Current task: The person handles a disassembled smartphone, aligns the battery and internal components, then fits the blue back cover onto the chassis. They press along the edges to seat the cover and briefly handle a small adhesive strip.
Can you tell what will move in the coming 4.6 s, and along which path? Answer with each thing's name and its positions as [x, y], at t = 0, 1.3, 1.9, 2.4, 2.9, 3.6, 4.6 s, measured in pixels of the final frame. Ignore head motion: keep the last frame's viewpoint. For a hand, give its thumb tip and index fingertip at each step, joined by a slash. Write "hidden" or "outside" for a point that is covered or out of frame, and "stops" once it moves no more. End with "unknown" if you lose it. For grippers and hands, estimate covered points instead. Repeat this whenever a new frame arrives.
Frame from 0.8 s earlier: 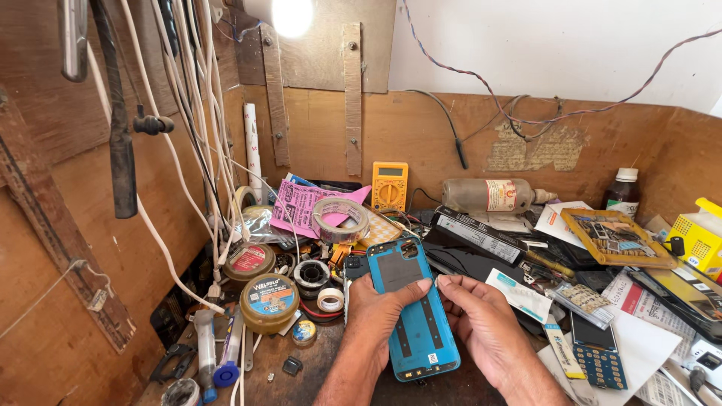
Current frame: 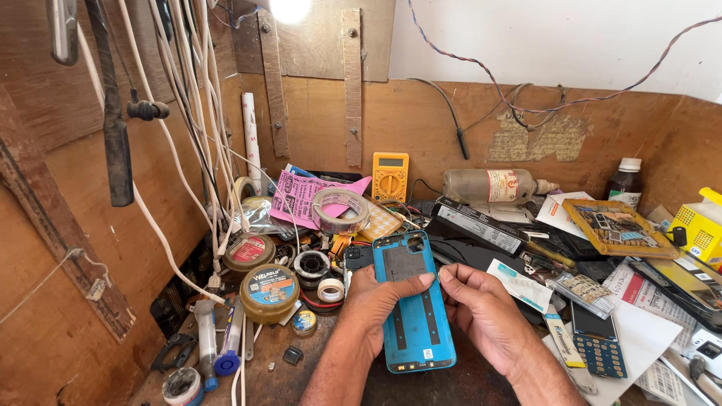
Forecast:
blue phone back cover: [413, 301] [414, 302] [408, 292] [411, 293] [408, 291] [404, 287] [406, 296]
left hand: [429, 280]/[419, 267] [430, 280]/[420, 268] [418, 265]/[405, 256] [422, 266]/[410, 256] [417, 264]/[407, 255] [413, 263]/[399, 258] [405, 261]/[395, 259]
right hand: [445, 272]/[436, 284] [446, 273]/[436, 275] [461, 269]/[444, 254] [458, 270]/[442, 252] [466, 267]/[448, 254] [443, 285]/[438, 282] [437, 295]/[432, 294]

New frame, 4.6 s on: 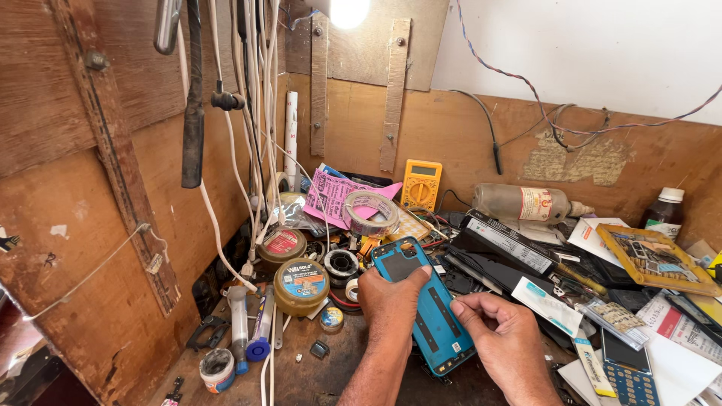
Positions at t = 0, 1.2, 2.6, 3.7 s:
right hand: [457, 308]/[451, 307] [454, 309]/[450, 309] [457, 305]/[451, 305] [462, 297]/[472, 270]

